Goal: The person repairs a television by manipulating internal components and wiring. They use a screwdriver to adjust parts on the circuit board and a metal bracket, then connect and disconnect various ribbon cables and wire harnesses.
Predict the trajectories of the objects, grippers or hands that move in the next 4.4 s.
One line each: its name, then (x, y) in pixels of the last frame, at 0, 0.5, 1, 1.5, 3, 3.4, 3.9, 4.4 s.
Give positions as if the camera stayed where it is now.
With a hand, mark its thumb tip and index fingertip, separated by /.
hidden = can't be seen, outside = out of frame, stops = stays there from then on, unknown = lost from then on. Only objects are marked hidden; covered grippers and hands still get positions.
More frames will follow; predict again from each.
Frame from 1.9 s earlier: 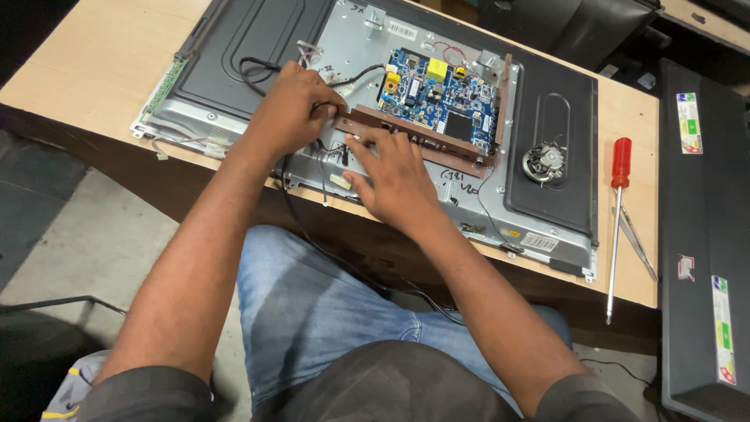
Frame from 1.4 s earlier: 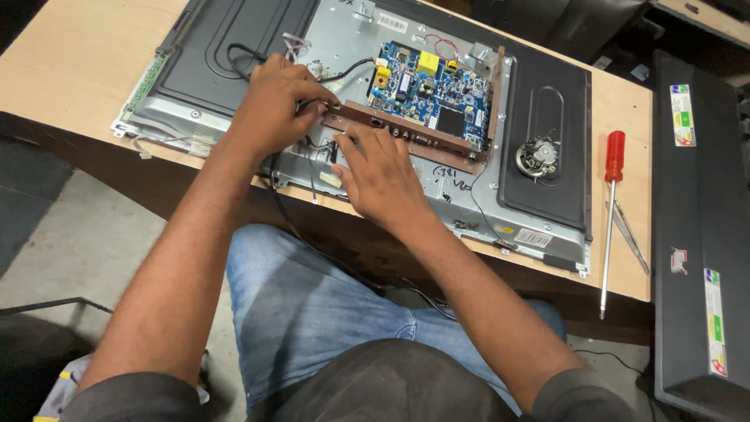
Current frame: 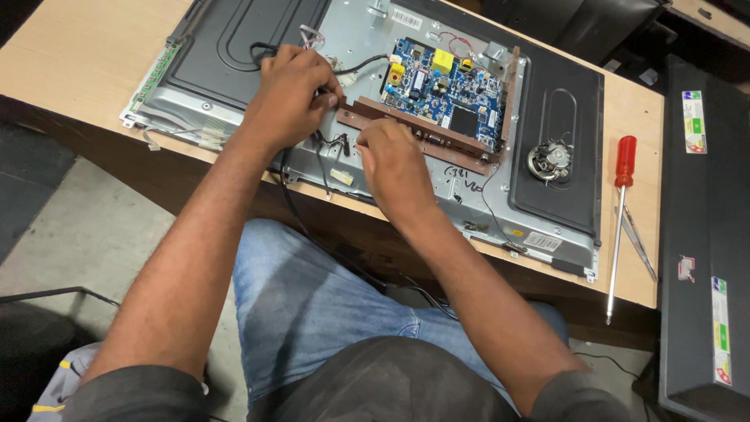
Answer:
red-handled screwdriver: (620, 211) (620, 211) (620, 211) (620, 211) (418, 45) (386, 33) (380, 28) (371, 26)
left hand: (332, 103)/(336, 101) (324, 105)/(325, 102) (336, 113)/(316, 108) (335, 104)/(319, 99) (340, 114)/(351, 100) (349, 107)/(350, 93) (352, 104)/(350, 94) (342, 97)/(352, 85)
right hand: (360, 153)/(362, 144) (368, 156)/(365, 145) (366, 152)/(368, 144) (365, 150)/(363, 137) (443, 14)/outside (390, 6)/(391, 15) (382, 2)/(380, 10) (363, 2)/outside

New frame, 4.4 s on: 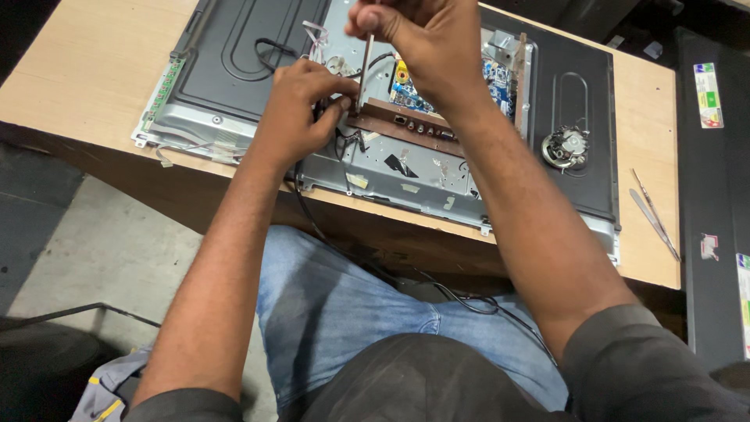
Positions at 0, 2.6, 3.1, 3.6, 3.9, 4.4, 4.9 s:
red-handled screwdriver: (370, 33) (387, 21) (387, 20) (447, 26) (530, 43) (635, 84) (688, 114)
left hand: (344, 103)/(354, 91) (350, 105)/(352, 101) (349, 105)/(351, 102) (347, 114)/(346, 108) (332, 110)/(349, 105) (334, 96)/(352, 96) (340, 99)/(337, 88)
right hand: (361, 8)/(360, 6) outside outside/(398, 3) outside outside (659, 73)/(712, 32) (695, 122)/(748, 84)

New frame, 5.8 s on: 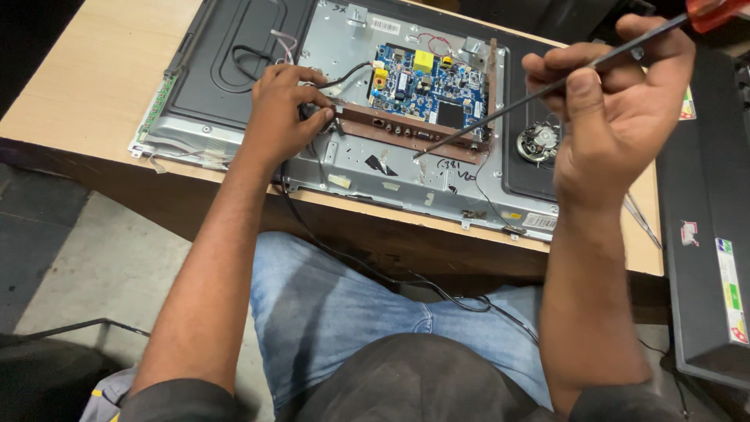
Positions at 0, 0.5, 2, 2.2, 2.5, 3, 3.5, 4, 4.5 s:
red-handled screwdriver: (598, 64) (459, 21) (348, 46) (336, 34) (348, 28) (344, 13) (348, 14) (360, 16) (360, 7)
taped bundle of wires and ribbon cables: (287, 50) (287, 50) (287, 50) (287, 50) (287, 50) (287, 50) (287, 50) (285, 73) (283, 70)
left hand: (329, 117)/(327, 110) (318, 136)/(331, 108) (330, 116)/(328, 108) (330, 115)/(326, 108) (329, 115)/(326, 108) (329, 115)/(326, 109) (306, 106)/(314, 88) (247, 62)/(251, 54) (269, 74)/(268, 68)
right hand: (583, 61)/(629, 33) (455, 25)/outside (366, 10)/(374, 28) outside/(356, 6) outside outside outside (343, 14)/(367, 4) (339, 15)/(352, 4)

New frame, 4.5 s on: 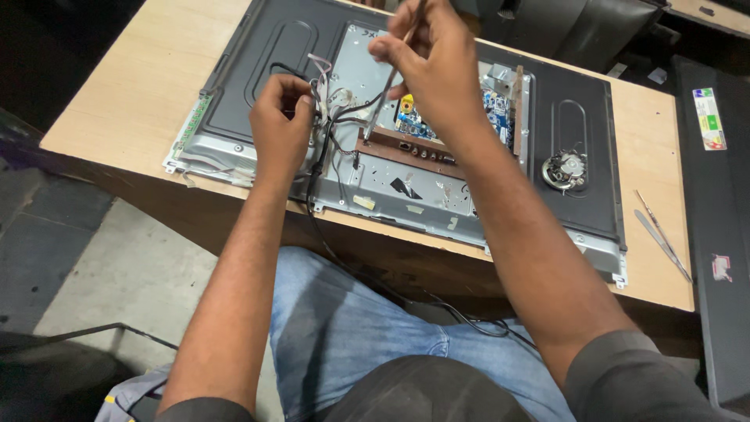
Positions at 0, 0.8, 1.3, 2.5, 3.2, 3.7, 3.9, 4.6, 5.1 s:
red-handled screwdriver: (405, 42) (387, 37) (479, 63) (707, 304) (659, 224) (667, 227) stops
taped bundle of wires and ribbon cables: (319, 94) (318, 86) (318, 85) (278, 78) (355, 194) (357, 188) (356, 191) (399, 157) (353, 197)
left hand: (306, 97)/(305, 91) (313, 98)/(313, 95) (319, 105)/(321, 97) (283, 79)/(273, 91) (364, 222)/(358, 189) (356, 211)/(368, 193) (355, 218)/(367, 199) (371, 203)/(373, 186) (361, 208)/(364, 208)
right hand: (381, 46)/(393, 36) (356, 55)/(361, 47) (439, 58)/(445, 51) (696, 328)/(688, 306) (646, 242)/(651, 222) (530, 219)/(528, 202) (417, 234)/(406, 209) (403, 152)/(387, 137) (379, 238)/(364, 203)

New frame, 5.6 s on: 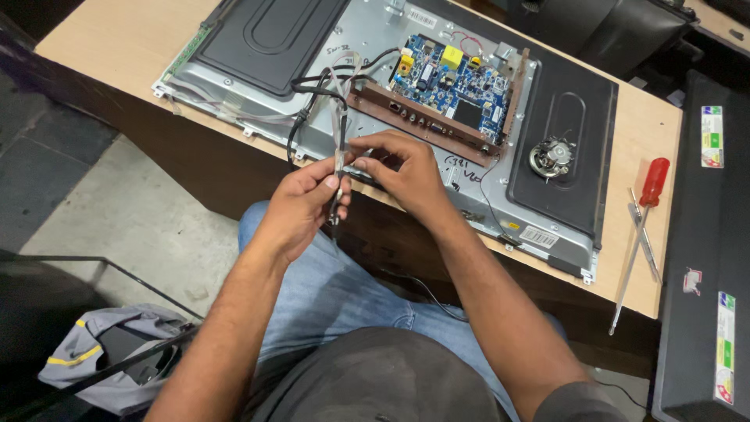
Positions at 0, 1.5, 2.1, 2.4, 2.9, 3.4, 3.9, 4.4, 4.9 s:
taped bundle of wires and ribbon cables: (340, 152) (350, 159) (348, 166) (348, 165) (350, 166) (365, 164) (367, 163) (364, 168) (349, 167)
left hand: (335, 178)/(352, 158) (355, 189)/(356, 165) (353, 187)/(356, 165) (353, 186)/(356, 161) (352, 188)/(356, 158) (372, 189)/(363, 156) (369, 183)/(361, 152) (367, 187)/(364, 155) (345, 183)/(353, 161)
right hand: (359, 166)/(354, 144) (643, 242)/(652, 238) (643, 249)/(647, 245) (639, 255)/(648, 255) (644, 243)/(654, 237) (395, 204)/(397, 184) (373, 176)/(378, 170) (378, 178)/(383, 171) (353, 174)/(355, 155)

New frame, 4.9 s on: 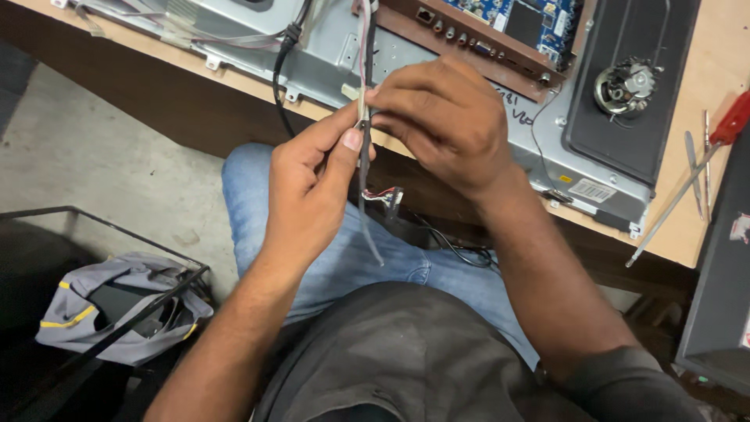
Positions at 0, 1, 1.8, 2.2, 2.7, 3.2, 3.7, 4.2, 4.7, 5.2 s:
taped bundle of wires and ribbon cables: (364, 111) (358, 113) (353, 118) (349, 117) (363, 112) (369, 120) (361, 122) (354, 111) (356, 114) (350, 108)
left hand: (359, 135)/(367, 100) (360, 145)/(364, 115) (349, 136)/(346, 135) (347, 128)/(344, 136) (363, 125)/(356, 135) (360, 130)/(355, 125) (357, 128)/(356, 126) (350, 117)/(347, 122) (347, 118)/(340, 114) (344, 112)/(338, 109)
right hand: (371, 122)/(375, 96) (367, 113)/(389, 84) (360, 119)/(393, 112) (358, 159)/(367, 107) (379, 141)/(388, 124) (386, 149)/(381, 150) (365, 153)/(377, 143) (361, 137)/(372, 135) (364, 141)/(365, 138) (350, 143)/(363, 133)

